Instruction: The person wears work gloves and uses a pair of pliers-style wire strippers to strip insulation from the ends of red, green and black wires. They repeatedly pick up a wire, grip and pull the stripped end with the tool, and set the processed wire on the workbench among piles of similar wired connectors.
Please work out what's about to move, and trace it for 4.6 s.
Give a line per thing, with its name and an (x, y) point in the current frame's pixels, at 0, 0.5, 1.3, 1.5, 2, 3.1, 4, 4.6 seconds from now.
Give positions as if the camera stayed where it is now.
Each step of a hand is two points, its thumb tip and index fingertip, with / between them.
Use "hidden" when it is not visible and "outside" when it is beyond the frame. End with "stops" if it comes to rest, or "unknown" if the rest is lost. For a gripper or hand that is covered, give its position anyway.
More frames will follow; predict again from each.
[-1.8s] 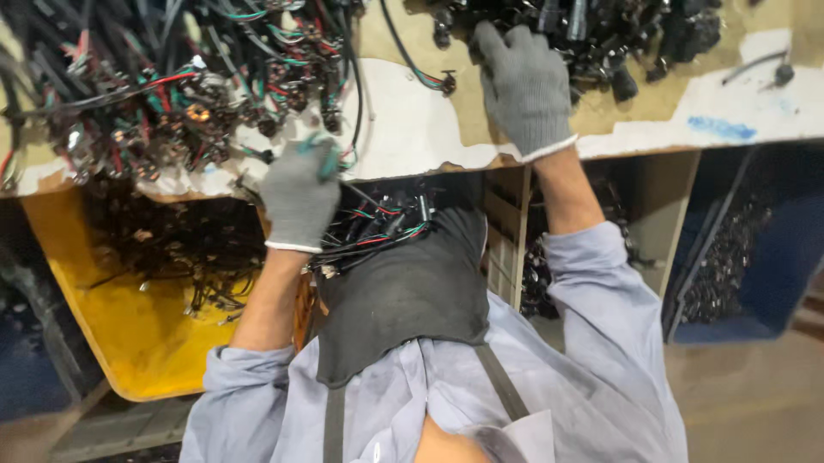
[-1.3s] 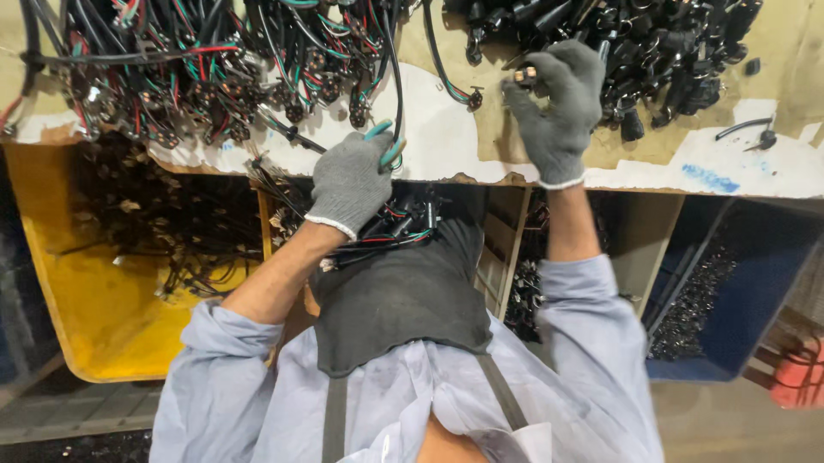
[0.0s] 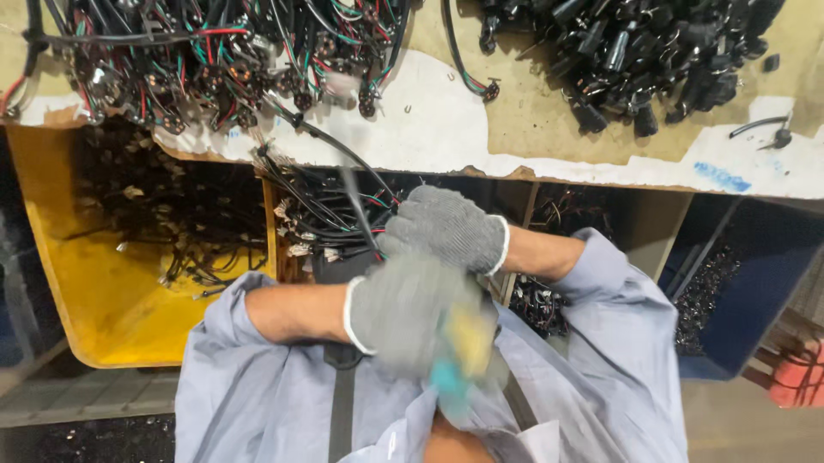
teal-handled pliers: (461, 354) (403, 121) (370, 122) (395, 149) (367, 248) (393, 125) (389, 168) (422, 363)
black cable with colored wires: hidden (431, 57) (414, 62) (435, 107) (413, 132) hidden hidden hidden
black plastic socket: hidden hidden (464, 165) (450, 195) hidden hidden hidden hidden
black cable with colored wires: hidden hidden hidden hidden hidden (394, 74) (440, 109) (394, 154)
black plastic socket: hidden hidden hidden hidden hidden (506, 40) (443, 204) hidden
left hand: (447, 343)/(465, 329) (423, 145)/(414, 140) (404, 144)/(406, 125) (426, 182)/(431, 156) (412, 288)/(425, 255) (399, 137)/(395, 127) (404, 197)/(406, 164) (431, 380)/(461, 341)
right hand: (402, 266)/(404, 234) (529, 39)/(517, 14) (438, 162)/(455, 153) (419, 214)/(431, 153) (411, 233)/(412, 214) (518, 57)/(522, 49) (412, 222)/(413, 181) (419, 264)/(423, 242)

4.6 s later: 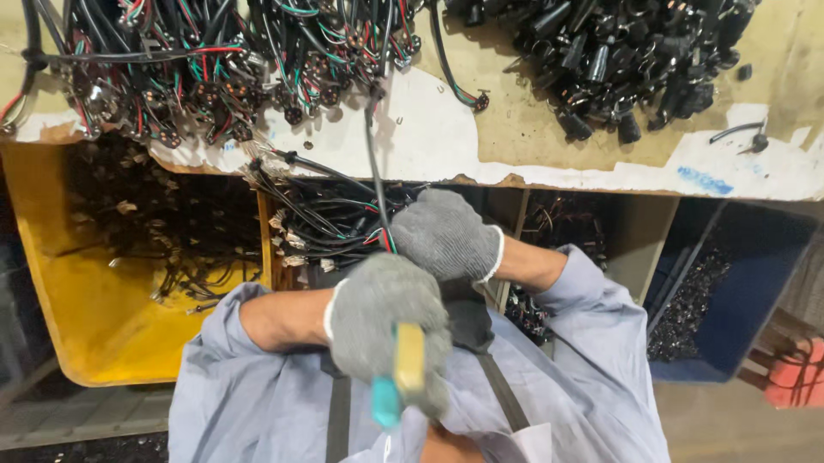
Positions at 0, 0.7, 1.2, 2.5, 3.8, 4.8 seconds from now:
teal-handled pliers: (399, 370) (349, 130) (368, 119) (402, 346) (400, 150) (399, 179)
black cable with colored wires: hidden (371, 93) (379, 60) (355, 185) hidden hidden
black cable with colored wires: (442, 58) (442, 58) (442, 58) (442, 58) (435, 79) (453, 117)
black plastic socket: hidden hidden hidden hidden (556, 136) (445, 210)
left hand: (409, 388)/(439, 347) (371, 139)/(360, 140) (392, 141)/(367, 109) (416, 344)/(425, 330) (397, 162)/(403, 156) (412, 196)/(413, 180)
right hand: (399, 271)/(404, 248) (501, 133)/(526, 112) (538, 96)/(537, 82) (392, 255)/(389, 241) (573, 143)/(551, 122) (414, 240)/(424, 193)

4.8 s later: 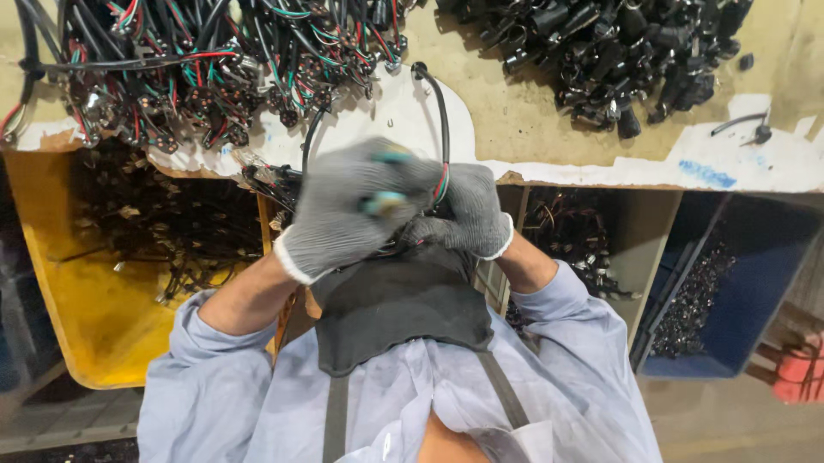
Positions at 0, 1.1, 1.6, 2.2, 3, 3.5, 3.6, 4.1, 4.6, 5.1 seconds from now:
teal-handled pliers: (389, 180) (270, 25) (339, 17) (426, 7) (276, 52) (388, 147) (368, 150) (378, 151) (301, 145) (348, 143)
bunch of black cables: hidden (299, 46) (352, 64) (417, 86) (364, 49) (381, 64) (410, 78) stops
black plastic socket: hidden hidden hidden (495, 104) (461, 51) (438, 15) (472, 27) (458, 110) (363, 120) (455, 87)
left hand: (402, 197)/(403, 181) (293, 29)/(265, 37) unknown
right hand: (407, 240)/(416, 193) (372, 212)/(372, 190) (396, 15)/outside (486, 106)/(510, 71) (350, 19)/(398, 12) (406, 0)/(423, 7) (442, 12)/(459, 7) (430, 111)/(444, 107) (348, 125)/(363, 115) (428, 92)/(448, 66)

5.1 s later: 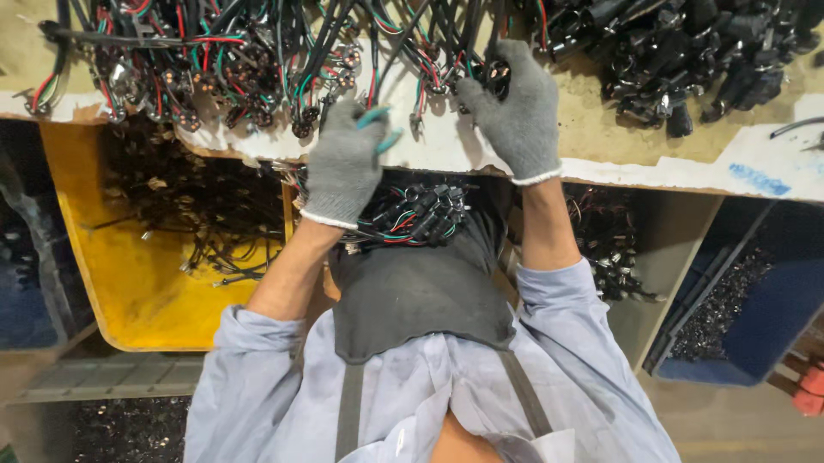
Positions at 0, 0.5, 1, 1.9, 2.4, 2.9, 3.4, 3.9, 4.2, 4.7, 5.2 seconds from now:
teal-handled pliers: (379, 130) (383, 141) (343, 150) (459, 347) (323, 128) (349, 191) (446, 177) (396, 120) (390, 107) (378, 95) (398, 168)
black plastic socket: (497, 75) (494, 160) (468, 191) hidden hidden hidden hidden hidden hidden hidden hidden
black cable with colored wires: (397, 51) (404, 59) (424, 84) (410, 157) (367, 282) (376, 270) hidden hidden hidden hidden hidden
black cable with colored wires: hidden hidden hidden hidden hidden (418, 138) (757, 197) hidden hidden hidden hidden
black cable with colored wires: hidden hidden hidden hidden hidden hidden hidden hidden hidden (404, 35) (460, 106)
black plastic socket: hidden hidden hidden hidden hidden hidden hidden hidden hidden (673, 68) (457, 208)
left hand: (390, 139)/(388, 128) (386, 150)/(388, 132) (394, 174)/(397, 136) (460, 341)/(482, 305) (361, 136)/(337, 124) (404, 216)/(406, 205) (467, 186)/(439, 177) (419, 137)/(402, 132) (404, 135)/(384, 111) (409, 116)/(398, 99) (438, 189)/(440, 155)
right hand: (467, 79)/(492, 51) (462, 157)/(483, 144) (428, 195)/(456, 180) (426, 239)/(431, 225) (418, 241)/(422, 233) (471, 158)/(451, 143) (648, 206)/(644, 190) unknown

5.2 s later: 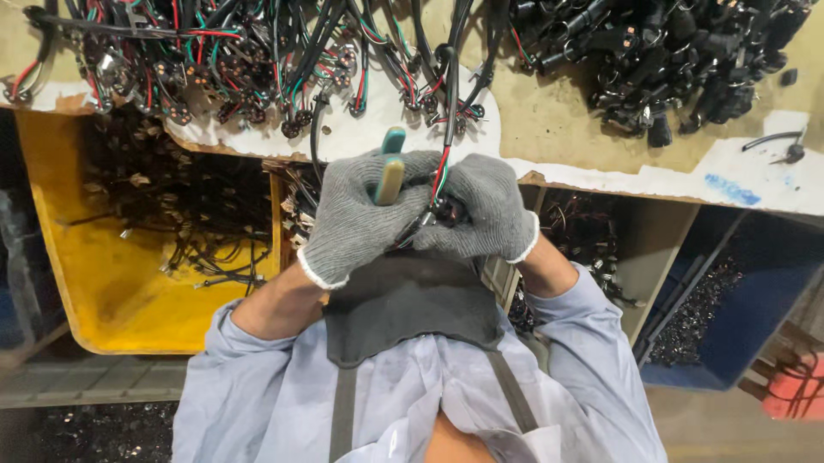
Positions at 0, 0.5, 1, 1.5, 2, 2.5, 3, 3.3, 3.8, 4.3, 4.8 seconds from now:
teal-handled pliers: (390, 167) (394, 189) (440, 375) (400, 138) (427, 143) (289, 125) (407, 187) (358, 274) (392, 75) (367, 132) (374, 130)
black cable with colored wires: (452, 109) (448, 114) (352, 172) hidden hidden hidden hidden hidden hidden hidden hidden
black cable with colored wires: hidden hidden hidden (460, 93) (472, 79) (397, 85) (479, 133) (414, 160) hidden hidden hidden
black plastic socket: hidden hidden hidden hidden (673, 83) (555, 151) (458, 208) hidden hidden hidden hidden
left hand: (429, 189)/(432, 156) (415, 210)/(420, 176) (435, 374)/(457, 348) (415, 152)/(410, 144) (415, 156)/(418, 142) (363, 164)/(355, 118) (443, 207)/(453, 177) (423, 303)/(426, 286) (418, 103)/(385, 93) (381, 153)/(369, 136) (389, 138)/(382, 128)
right hand: (420, 242)/(438, 193) (414, 239)/(416, 184) (403, 267)/(399, 248) (553, 102)/(588, 74) (634, 67)/(676, 53) (471, 193)/(474, 192) (428, 244)/(447, 191) (406, 238)/(413, 225) (397, 250)/(397, 223) (553, 69)/(540, 58) (482, 134)/(522, 118)

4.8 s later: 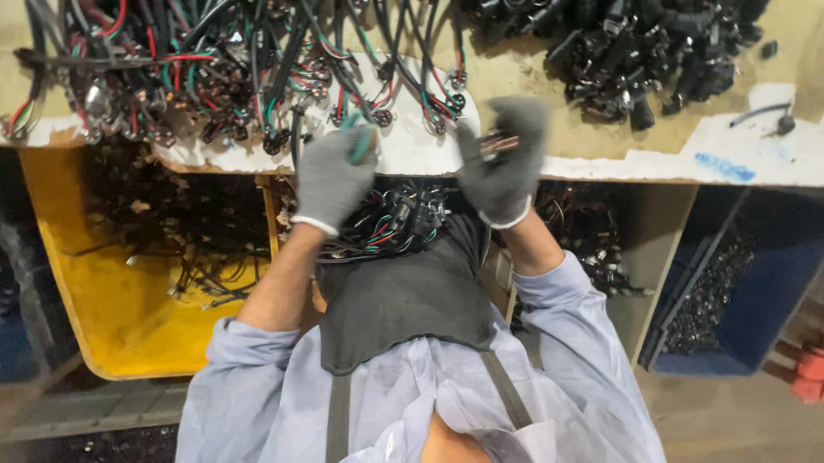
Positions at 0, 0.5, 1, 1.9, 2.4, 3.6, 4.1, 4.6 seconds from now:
teal-handled pliers: (358, 136) (366, 175) (195, 210) (291, 274) (368, 184) (443, 291) (350, 121) (360, 138)
black cable with colored wires: (345, 77) (411, 112) (406, 132) (348, 185) (336, 176) (318, 221) hidden hidden
black plastic socket: (496, 145) (435, 202) (411, 215) (417, 219) (420, 222) hidden hidden hidden
left hand: (373, 143)/(366, 133) (413, 196)/(414, 172) (333, 219)/(333, 204) (393, 264)/(384, 244) (403, 205)/(393, 192) (443, 272)/(445, 241) (391, 152)/(367, 147) (359, 147)/(358, 134)
right hand: (460, 128)/(496, 108) (409, 240)/(408, 169) (391, 231)/(411, 204) (396, 214)/(407, 203) (419, 225)/(401, 191) (381, 283)/(392, 253) (491, 50)/(496, 30) (522, 1)/outside

